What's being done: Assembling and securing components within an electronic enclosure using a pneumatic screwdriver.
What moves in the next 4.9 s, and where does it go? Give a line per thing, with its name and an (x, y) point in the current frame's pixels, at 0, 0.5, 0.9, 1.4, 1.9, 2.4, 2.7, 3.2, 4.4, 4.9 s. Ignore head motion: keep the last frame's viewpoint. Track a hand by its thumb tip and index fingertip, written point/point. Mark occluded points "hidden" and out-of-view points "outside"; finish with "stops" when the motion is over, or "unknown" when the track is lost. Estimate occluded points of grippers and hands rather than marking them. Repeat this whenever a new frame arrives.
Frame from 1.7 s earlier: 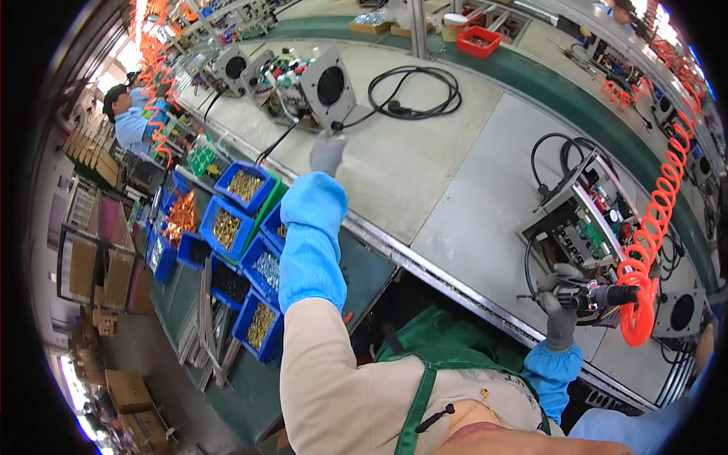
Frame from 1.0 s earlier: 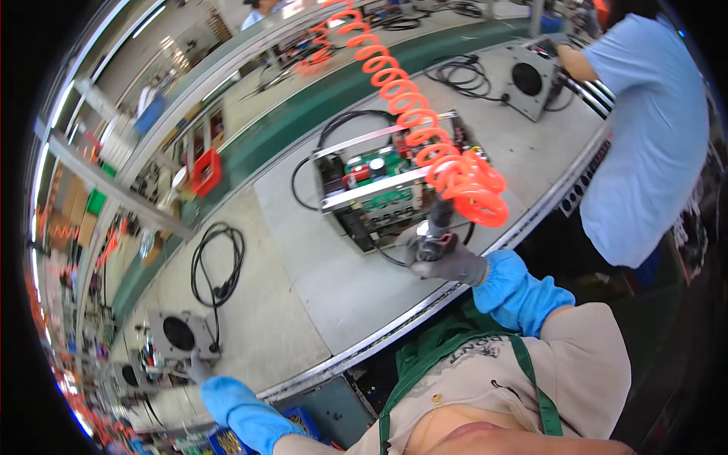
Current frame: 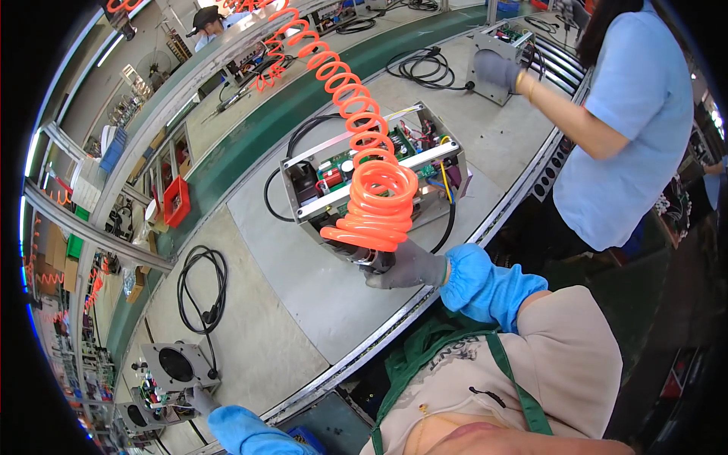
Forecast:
pneumatic screwdriver: (373, 257) (415, 215) (432, 204) (389, 236) (414, 223) (395, 204) (380, 194) (433, 202) (397, 230) (397, 230)
open electronic enclosure with green circuit board, fan and purple front panel: (171, 375) (180, 366) (190, 355) (201, 333) (211, 332) (246, 298) (274, 269) (299, 249) stops
left hand: (194, 383)/(185, 383) (211, 374)/(198, 373) (231, 356)/(217, 353) (250, 336)/(233, 329) (284, 312)/(262, 307) (332, 278)/(305, 272) (370, 262)/(340, 251) (399, 286)/(375, 258) (217, 300)/(212, 296) (277, 318)/(280, 302)
right hand: (369, 282)/(367, 268) (391, 262)/(376, 235) (395, 259)/(379, 226) (364, 282)/(351, 251) (386, 268)/(370, 240) (381, 250)/(363, 220) (379, 217)/(373, 199) (402, 191)/(401, 176) (250, 280)/(240, 275) (251, 305)/(252, 305)

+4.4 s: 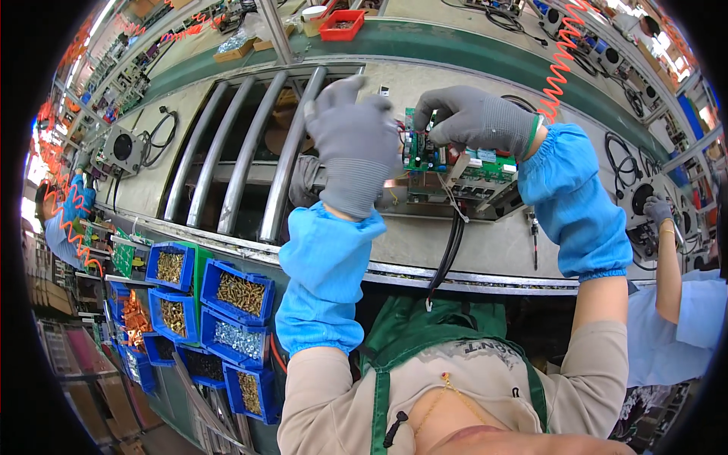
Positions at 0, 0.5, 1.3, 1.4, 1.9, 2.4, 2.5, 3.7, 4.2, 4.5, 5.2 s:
left hand: (390, 117)/(388, 110) (419, 182)/(425, 174) (411, 177)/(418, 174) (402, 173)/(414, 175) (407, 184)/(412, 165) (406, 188)/(412, 163) (406, 188)/(413, 162) (405, 187)/(409, 173) (390, 144)/(398, 132) (378, 163)/(386, 151) (410, 184)/(411, 180)
right hand: (440, 136)/(428, 124) (420, 151)/(412, 152) (417, 169)/(409, 165) (416, 170)/(407, 164) (420, 150)/(416, 147) (422, 146)/(422, 145) (422, 147)/(421, 147) (431, 116)/(423, 110) (427, 97)/(423, 94) (426, 124)/(420, 116) (413, 171)/(407, 169)

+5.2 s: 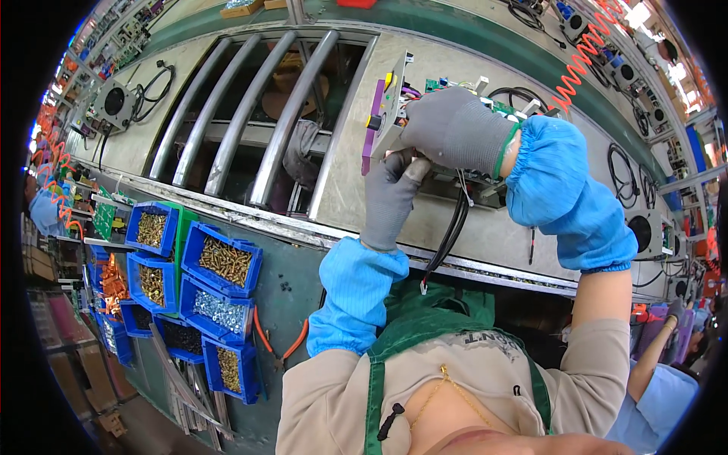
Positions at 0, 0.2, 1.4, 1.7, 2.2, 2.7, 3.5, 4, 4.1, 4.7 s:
thin white wire with connector: (464, 187) (464, 187) (464, 187) (464, 187) (464, 187) (464, 187) (410, 164) (435, 126) (438, 121) (431, 122)
left hand: (422, 159)/(422, 155) (416, 162)/(418, 160) (408, 146)/(421, 131) (410, 145)/(421, 130) (411, 147)/(421, 131) (443, 172)/(447, 165) (429, 171)/(412, 125) (442, 155)/(409, 91) (439, 155)/(414, 92) (442, 150)/(421, 108)
right hand: (428, 146)/(420, 143) (429, 143)/(425, 138) (443, 109)/(441, 108) (444, 111)/(442, 109) (443, 111)/(440, 110) (438, 116)/(439, 110) (437, 114)/(422, 104) (448, 119)/(436, 100) (448, 119)/(436, 105) (441, 121)/(425, 121)

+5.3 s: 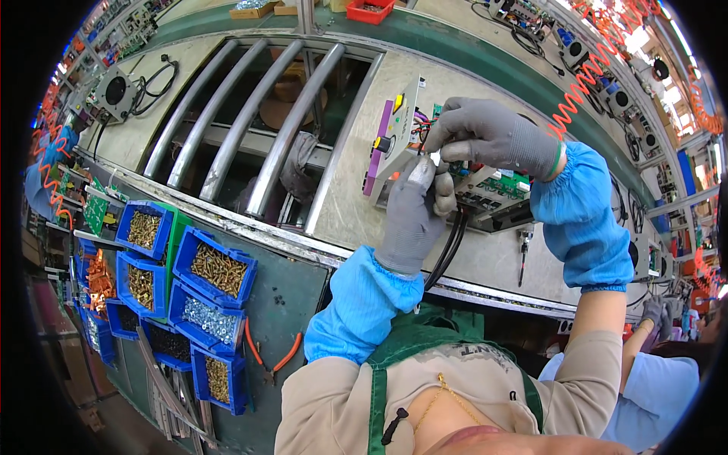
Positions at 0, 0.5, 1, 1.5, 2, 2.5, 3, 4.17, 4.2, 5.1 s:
black sleeved cable with white connector: (449, 249) (449, 249) (449, 249) (449, 249) (449, 249) (449, 249) (449, 249) (460, 226) (460, 223) (487, 186)
thin white wire with connector: (433, 159) (439, 132) (439, 128) (434, 130) (431, 125) (430, 125) hidden hidden hidden hidden
left hand: (420, 158)/(439, 159) (457, 163)/(444, 136) (463, 183)/(428, 137) (459, 187)/(419, 142) (439, 180)/(433, 153) (436, 180)/(436, 150) (423, 186)/(432, 161) (465, 232)/(454, 201) (461, 229)/(451, 201) (433, 181)/(458, 197)
right hand: (448, 153)/(432, 142) (452, 126)/(449, 122) (456, 123)/(456, 119) (452, 126)/(450, 123) (450, 126)/(450, 120) (447, 126)/(448, 120) (443, 166)/(444, 155) (453, 229)/(454, 190) (456, 227)/(454, 190) (480, 152)/(475, 139)

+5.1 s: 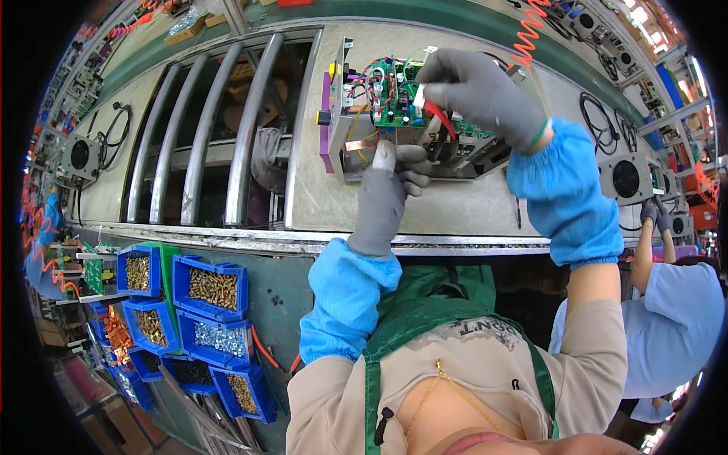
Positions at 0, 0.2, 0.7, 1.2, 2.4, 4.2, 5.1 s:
black sleeved cable with white connector: (447, 131) (449, 133) (447, 134) (445, 132) (441, 128) hidden (438, 145)
left hand: (388, 141)/(423, 150) (393, 136)/(408, 130) (402, 129)/(415, 122) (417, 124)/(415, 122) (425, 122)/(416, 117) (381, 181)/(363, 150) (399, 208)/(392, 196)
right hand: (429, 96)/(422, 85) (426, 90)/(419, 74) (427, 100)/(422, 89) (420, 102)/(418, 90) (422, 96)/(428, 92) (503, 114)/(491, 112) (438, 214)/(435, 204)

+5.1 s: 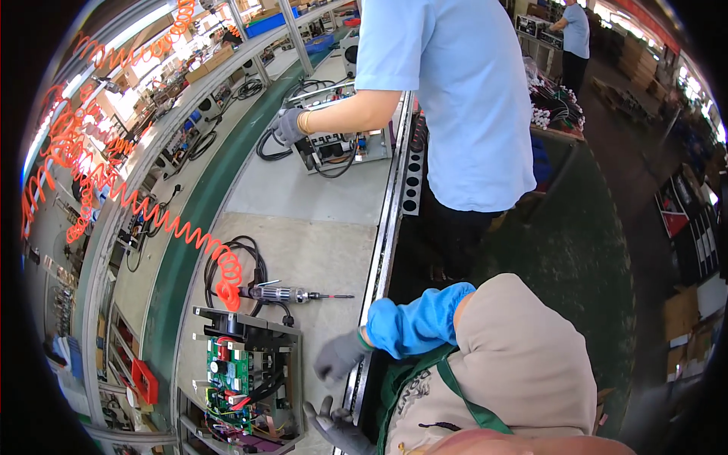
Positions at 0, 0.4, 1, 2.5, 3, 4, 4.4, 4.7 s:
pneumatic screwdriver: (279, 295) (279, 295) (279, 295) (332, 385) (359, 402) (368, 378) (368, 375) (362, 369)
left hand: (315, 416)/(312, 407) (329, 406)/(307, 374) (343, 395)/(323, 372) (350, 398)/(326, 402) (365, 413)/(346, 406) (365, 385)/(356, 376) (293, 388)/(263, 394) (253, 388)/(219, 388)
right hand: (328, 382)/(323, 375) (329, 388)/(330, 380) (341, 390)/(348, 383) (327, 305)/(288, 314) (321, 255)/(311, 286) (397, 384)/(345, 364) (396, 373)/(374, 375) (388, 368)/(372, 367)

